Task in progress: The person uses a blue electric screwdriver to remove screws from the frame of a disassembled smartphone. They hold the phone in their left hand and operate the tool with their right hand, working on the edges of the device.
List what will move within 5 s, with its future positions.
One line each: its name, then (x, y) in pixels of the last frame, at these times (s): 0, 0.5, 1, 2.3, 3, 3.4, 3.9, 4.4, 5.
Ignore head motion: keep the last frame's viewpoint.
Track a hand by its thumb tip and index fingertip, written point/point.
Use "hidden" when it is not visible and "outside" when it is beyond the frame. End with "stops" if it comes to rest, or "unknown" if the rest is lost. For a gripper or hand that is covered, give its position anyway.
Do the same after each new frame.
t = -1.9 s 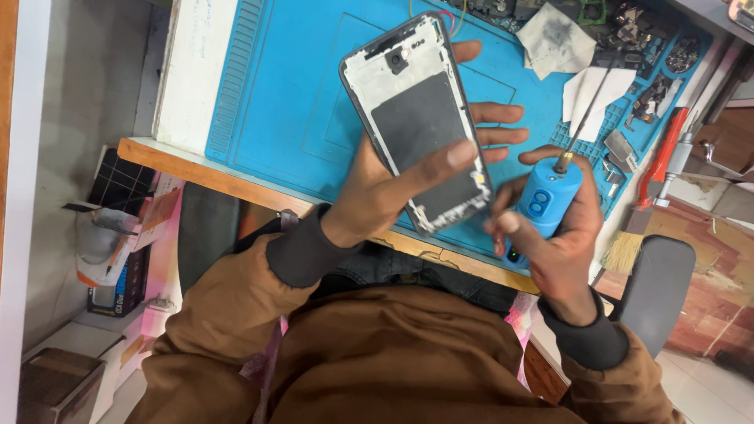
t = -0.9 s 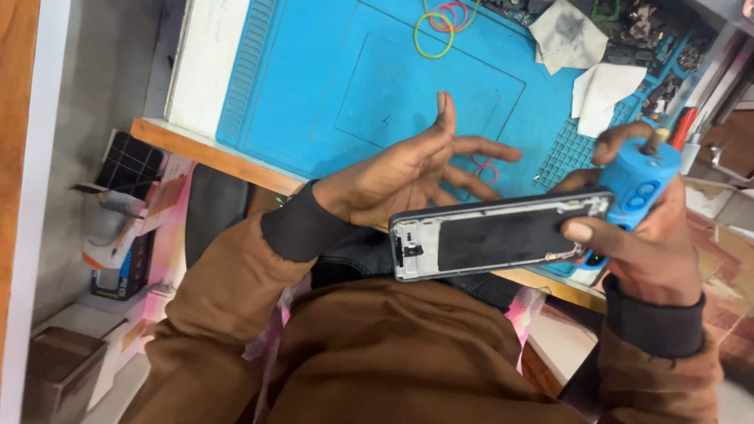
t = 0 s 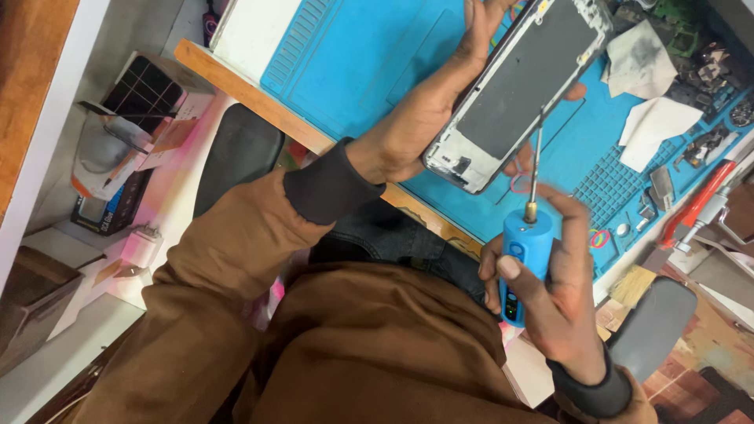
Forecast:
disassembled smartphone frame: (520, 85) (514, 66) (494, 60) (513, 84) (530, 95) (516, 72) (526, 84) (530, 40) (508, 71)
blue electric screwdriver: (523, 261) (468, 273) (457, 270) (466, 264) (479, 266) (485, 266) (487, 262) (541, 258) (528, 234)
left hand: (468, 40)/outside (438, 27)/(541, 24) (423, 27)/(535, 11) (441, 61)/(550, 36) (456, 62)/(556, 38) (442, 42)/(530, 3) (454, 57)/(530, 8) (540, 107)/(563, 45) (545, 120)/(562, 120)
right hand: (503, 256)/(528, 190) (446, 263)/(435, 233) (436, 261)/(428, 231) (446, 257)/(436, 231) (460, 263)/(445, 237) (462, 261)/(447, 232) (464, 255)/(453, 232) (537, 260)/(506, 222) (502, 216)/(509, 185)

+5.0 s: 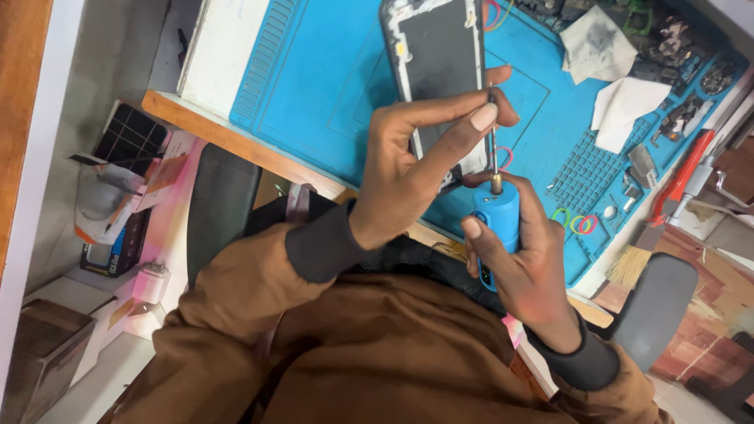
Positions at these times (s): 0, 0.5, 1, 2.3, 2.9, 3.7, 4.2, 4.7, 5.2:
disassembled smartphone frame: (438, 82) (402, 48) (512, 80) hidden hidden (420, 22) (438, 53) (449, 68) (444, 54)
blue electric screwdriver: (495, 231) (524, 242) (603, 252) (587, 207) (564, 210) (498, 243) (464, 255) (457, 256) (454, 255)
left hand: (479, 124)/(500, 121) (449, 44)/(456, 30) (596, 153)/(602, 149) (727, 313)/(711, 266) outside/(742, 250) outside outside (411, 7)/(488, 10) (393, 2)/(482, 1)
right hand: (467, 217)/(471, 185) (492, 226)/(532, 183) (637, 224)/(579, 185) (610, 197)/(557, 177) (560, 203)/(533, 172) (486, 228)/(467, 185) (440, 255)/(417, 223) (432, 259)/(413, 231) (432, 252)/(412, 225)

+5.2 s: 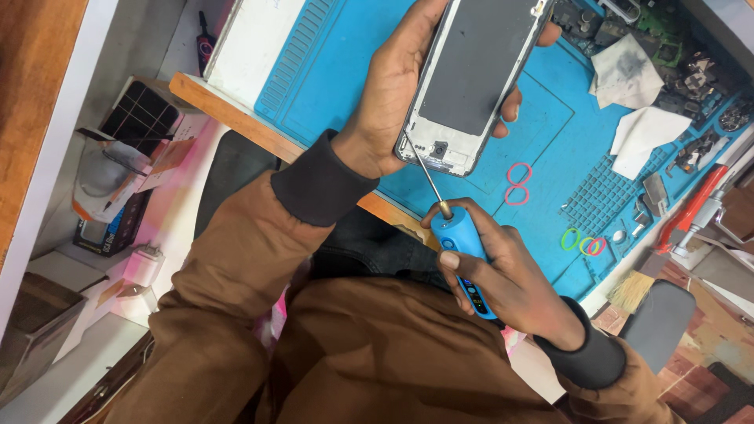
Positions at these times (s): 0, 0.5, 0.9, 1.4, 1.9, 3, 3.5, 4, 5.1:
disassembled smartphone frame: (479, 59) (488, 66) (486, 63) (476, 61) (481, 67) (485, 71) (482, 68) (491, 91) (484, 84)
blue electric screwdriver: (464, 259) (470, 252) (470, 255) (470, 266) (475, 264) stops
left hand: (436, 1)/(523, 10) (441, 6)/(528, 15) (440, 4)/(527, 13) (432, 1)/(520, 11) (442, 2)/(526, 9) (447, 6)/(531, 18) (444, 2)/(526, 19) (470, 17)/(544, 17) (455, 11)/(532, 27)
right hand: (443, 253)/(425, 225) (447, 243)/(429, 217) (448, 247)/(430, 222) (447, 268)/(431, 245) (450, 268)/(434, 244) (460, 269)/(439, 248) (454, 270)/(434, 248) stops

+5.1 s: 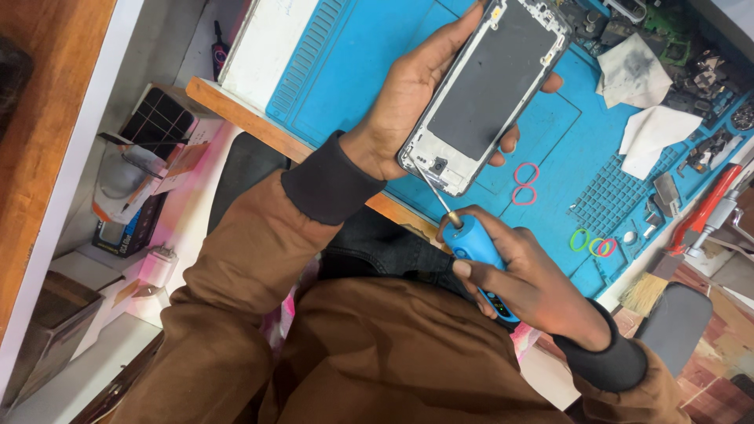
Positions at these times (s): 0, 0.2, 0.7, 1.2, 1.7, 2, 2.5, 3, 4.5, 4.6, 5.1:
disassembled smartphone frame: (487, 87) (478, 73) (472, 55) (456, 51) (478, 73) (467, 60) (445, 48) (473, 71) (445, 50) (444, 50) (439, 52)
blue electric screwdriver: (479, 264) (477, 267) (465, 270) (462, 276) (465, 272) (460, 278) (465, 282) (487, 278) (513, 269) (505, 269) (502, 272)
left hand: (458, 18)/(533, 33) (443, 7)/(527, 23) (407, 3)/(508, 23) (383, 4)/(489, 41) (407, 13)/outside (393, 9)/outside outside/(482, 30) (436, 13)/(518, 20) outside/(470, 49) (379, 4)/(471, 50) (366, 11)/(466, 52)
right hand: (458, 267)/(441, 244) (455, 271)/(439, 245) (441, 263)/(430, 241) (439, 272)/(427, 247) (443, 264)/(429, 243) (442, 271)/(425, 249) (442, 281)/(425, 263) (459, 285)/(438, 256) (488, 270)/(466, 235) (481, 273)/(459, 240) (481, 275)/(454, 238)

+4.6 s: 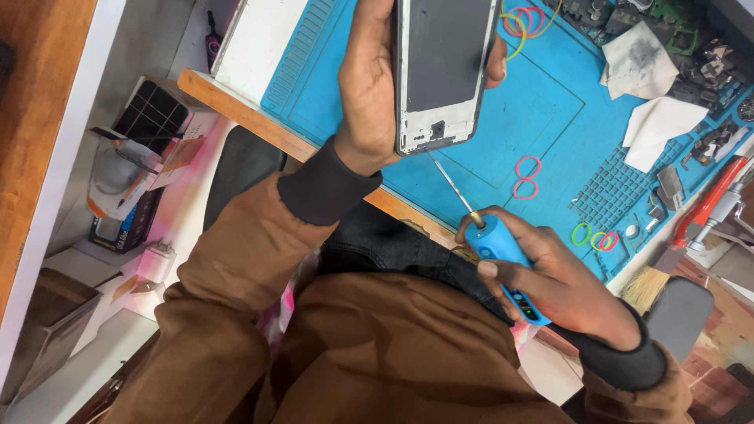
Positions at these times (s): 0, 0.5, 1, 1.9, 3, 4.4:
disassembled smartphone frame: (444, 41) (439, 42) (436, 43) (429, 41) (427, 43) (432, 37)
blue electric screwdriver: (507, 266) (504, 269) (510, 267) (525, 261) (518, 260) (525, 255)
left hand: outside/(472, 41) (363, 0)/(467, 42) (357, 1)/(463, 48) outside/(464, 45) outside/(465, 48) outside/(466, 27)
right hand: (482, 270)/(459, 237) (482, 272)/(455, 234) (486, 267)/(466, 242) (499, 251)/(480, 230) (492, 258)/(475, 232) (499, 250)/(485, 226)

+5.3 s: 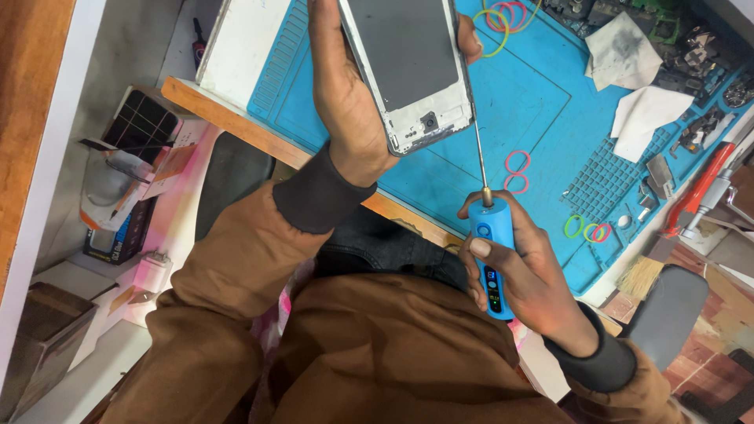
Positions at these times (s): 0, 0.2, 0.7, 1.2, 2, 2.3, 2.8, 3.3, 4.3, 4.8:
disassembled smartphone frame: (404, 45) (405, 47) (415, 48) (405, 45) (413, 45) (415, 45) (416, 44) (423, 45) (423, 42) (468, 80)
blue electric screwdriver: (494, 256) (494, 254) (504, 245) (511, 247) (511, 250) (512, 249) (511, 252) (534, 238) (519, 249) (547, 231)
left hand: outside/(433, 24) (315, 4)/(429, 20) (332, 1)/(448, 33) outside/(432, 20) outside/(447, 36) outside/(448, 34) outside/(448, 29) outside/(454, 33) outside/(455, 35) (417, 12)/outside
right hand: (472, 240)/(462, 215) (475, 238)/(463, 214) (485, 234)/(472, 208) (491, 235)/(479, 209) (489, 243)/(475, 216) (489, 241)/(475, 214) (486, 243)/(473, 218) (511, 228)/(498, 200) (491, 246)/(481, 222) (518, 223)/(517, 186)

